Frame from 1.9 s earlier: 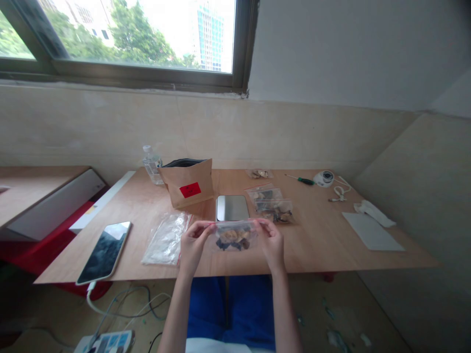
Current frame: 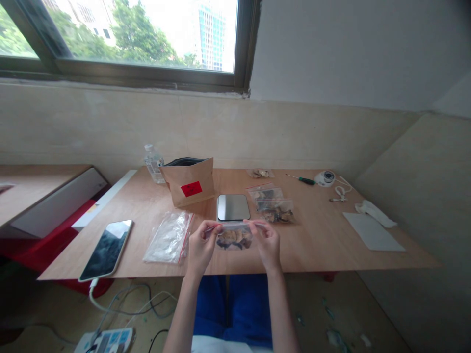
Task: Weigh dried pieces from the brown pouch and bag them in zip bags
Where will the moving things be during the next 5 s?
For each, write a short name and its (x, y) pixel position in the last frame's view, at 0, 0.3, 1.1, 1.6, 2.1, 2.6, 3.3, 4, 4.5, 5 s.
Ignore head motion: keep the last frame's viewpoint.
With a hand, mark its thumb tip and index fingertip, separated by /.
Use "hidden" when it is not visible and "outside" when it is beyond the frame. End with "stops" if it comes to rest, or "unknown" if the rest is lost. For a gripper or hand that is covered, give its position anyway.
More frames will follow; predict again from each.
clear zip bag of dried pieces: (235, 236) (237, 236) (235, 236) (235, 236) (236, 238) (236, 238) (234, 238) (231, 238) (232, 239) (270, 235)
left hand: (220, 228)/(220, 228) (223, 228)/(223, 227) (226, 229)/(226, 228) (225, 228)/(224, 227) (230, 231)/(230, 229) (231, 230)/(231, 228) (233, 228)/(233, 229) (228, 228)/(229, 228) (213, 222)/(223, 229) (200, 211)/(214, 217)
right hand: (250, 223)/(249, 224) (252, 224)/(252, 223) (246, 224)/(246, 224) (246, 225)/(246, 227) (243, 229)/(242, 230) (243, 228)/(242, 229) (238, 227)/(237, 229) (237, 226)/(234, 228) (258, 221)/(236, 228) (296, 211)/(280, 222)

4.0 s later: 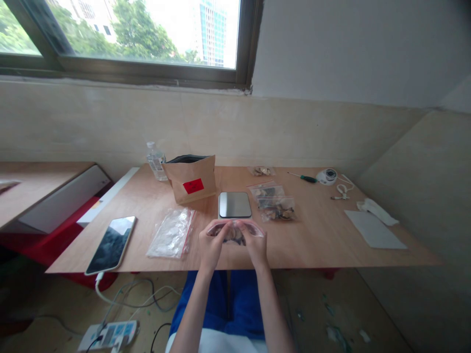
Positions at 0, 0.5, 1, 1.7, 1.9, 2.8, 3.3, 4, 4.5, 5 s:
clear zip bag of dried pieces: (233, 233) (234, 235) (272, 232) (280, 218) (279, 209) stops
brown paper pouch with red label: (191, 179) (191, 179) (191, 179) (195, 177) (196, 181) (197, 198) (200, 198) (201, 197) (201, 197) (200, 193)
handful of dark dried pieces: hidden hidden hidden hidden hidden hidden hidden hidden (193, 205) (212, 188)
left hand: (230, 224)/(231, 224) (215, 219)/(225, 225) (202, 207)/(216, 213) (197, 174)/(199, 164) (199, 184)/(201, 178) (202, 228)/(208, 223) (196, 217)/(189, 210) (182, 201)/(184, 199) (183, 196)/(187, 195) (189, 185)/(191, 185)
right hand: (239, 222)/(236, 224) (260, 218)/(238, 224) (298, 208)/(281, 219) (273, 218)/(285, 210) (272, 208)/(282, 201) unknown

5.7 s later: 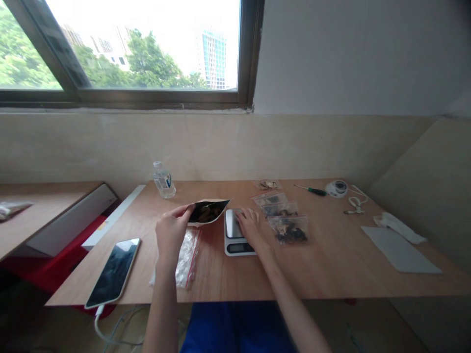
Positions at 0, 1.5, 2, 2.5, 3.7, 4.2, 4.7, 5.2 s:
brown paper pouch with red label: (207, 211) (208, 218) (208, 220) (208, 219) stops
handful of brown dried pieces: hidden hidden hidden (205, 243) (239, 225) (238, 229) stops
left hand: (193, 206)/(193, 206) (196, 227)/(196, 222) (200, 235)/(198, 227) (197, 232)/(197, 224) (195, 219)/(193, 214) stops
right hand: (239, 219)/(233, 212) (208, 241)/(200, 236) unknown

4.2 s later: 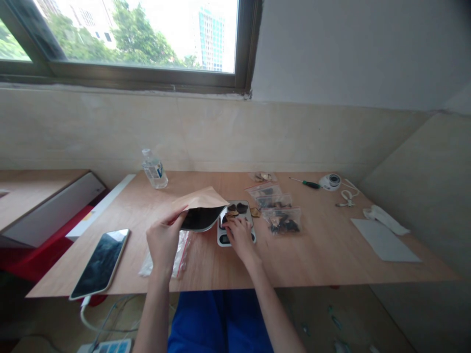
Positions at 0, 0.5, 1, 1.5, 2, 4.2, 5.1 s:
left hand: (185, 212)/(184, 206) (185, 213)/(184, 207) (185, 214)/(184, 208) (185, 214)/(184, 208) (186, 215)/(185, 209) (187, 227)/(188, 218) (183, 224)/(184, 216)
right hand: (228, 229)/(222, 227) (260, 217)/(253, 209) (258, 216)/(254, 215) (257, 213)/(255, 214) (254, 213)/(246, 211) (194, 219)/(191, 209) (248, 229)/(244, 224)

